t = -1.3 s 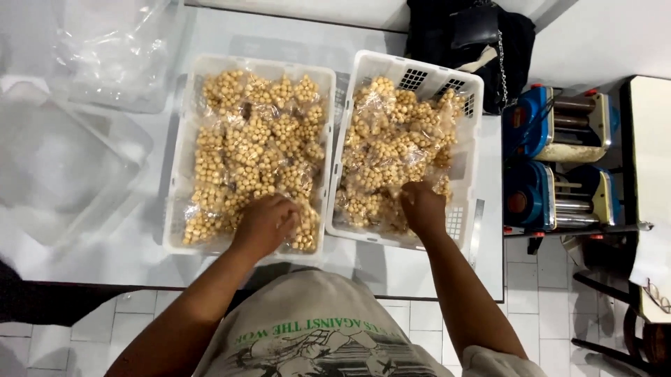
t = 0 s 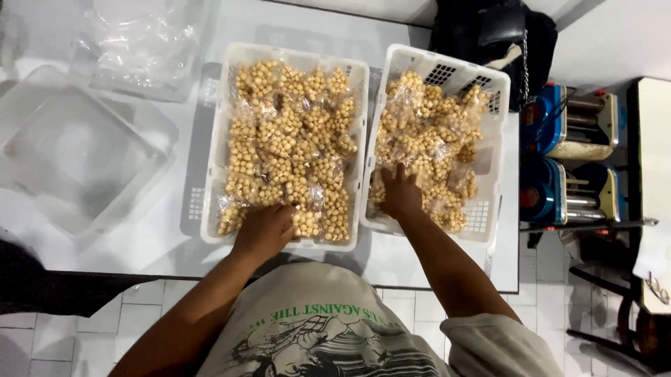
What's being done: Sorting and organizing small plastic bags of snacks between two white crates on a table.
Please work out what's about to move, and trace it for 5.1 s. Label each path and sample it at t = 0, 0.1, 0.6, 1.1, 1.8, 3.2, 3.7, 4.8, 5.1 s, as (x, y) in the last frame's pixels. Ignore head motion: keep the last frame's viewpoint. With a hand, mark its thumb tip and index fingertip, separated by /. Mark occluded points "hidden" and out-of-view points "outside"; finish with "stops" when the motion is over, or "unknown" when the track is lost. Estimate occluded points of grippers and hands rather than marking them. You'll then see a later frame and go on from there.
clear bag of round snacks: hidden (386, 180) (420, 199) (260, 215) (240, 207) (246, 213) (241, 210) (237, 215) (237, 215)
clear bag of round snacks: hidden hidden (434, 170) (317, 193) (276, 209) (300, 215) (305, 220) hidden hidden
clear bag of round snacks: hidden hidden hidden hidden hidden hidden hidden (361, 200) (307, 192)
clear bag of round snacks: hidden hidden hidden hidden hidden hidden hidden (386, 171) (354, 176)
left hand: (292, 227)/(293, 211) (296, 233)/(300, 219) (341, 219)/(336, 194) (261, 231)/(250, 214) (257, 236)/(261, 226) (228, 200)/(231, 193) (285, 223)/(276, 225) (338, 231)/(333, 189) (319, 202)/(300, 198)
right hand: (381, 206)/(384, 172) (384, 199)/(389, 168) (425, 170)/(427, 152) (292, 203)/(306, 171) (260, 222)/(260, 197) (310, 221)/(298, 195) (401, 208)/(401, 180) (379, 173)/(377, 157) (350, 174)/(347, 159)

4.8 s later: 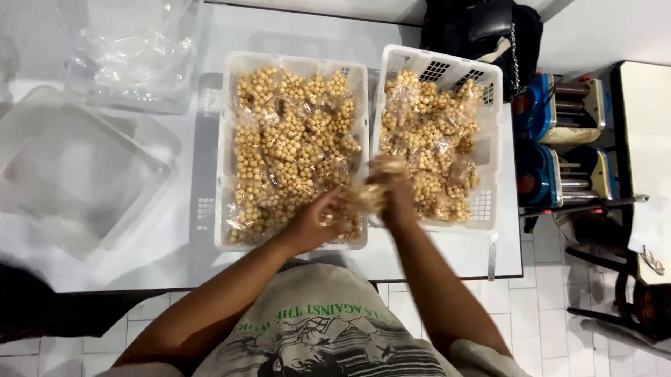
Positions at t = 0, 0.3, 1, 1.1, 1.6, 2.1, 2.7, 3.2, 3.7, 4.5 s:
clear bag of round snacks: (366, 199) (312, 195) (309, 192) (309, 194) (313, 193) (312, 194) (312, 194) (312, 194) (312, 194) hidden
clear bag of round snacks: (388, 170) (357, 176) (340, 185) (340, 185) (347, 180) (343, 193) (343, 193) (343, 193) (343, 193) hidden
clear bags of round snacks, bunch: hidden hidden hidden hidden hidden hidden (450, 152) (448, 145) (463, 146) (342, 186)
left hand: (347, 231)/(338, 190) (325, 205)/(305, 201) (332, 208)/(335, 193) (335, 209)/(332, 196) (339, 215)/(346, 203) (311, 221)/(306, 191) (311, 216)/(296, 194) (308, 216)/(297, 200) (316, 226)/(315, 210) (254, 179)/(248, 171)
right hand: (382, 172)/(379, 156) (354, 175)/(350, 160) (338, 215)/(331, 184) (338, 217)/(330, 177) (347, 172)/(358, 162) (379, 170)/(392, 146) (422, 193)/(428, 144) (427, 181)/(431, 147) (448, 164)/(452, 156) (338, 185)/(329, 172)

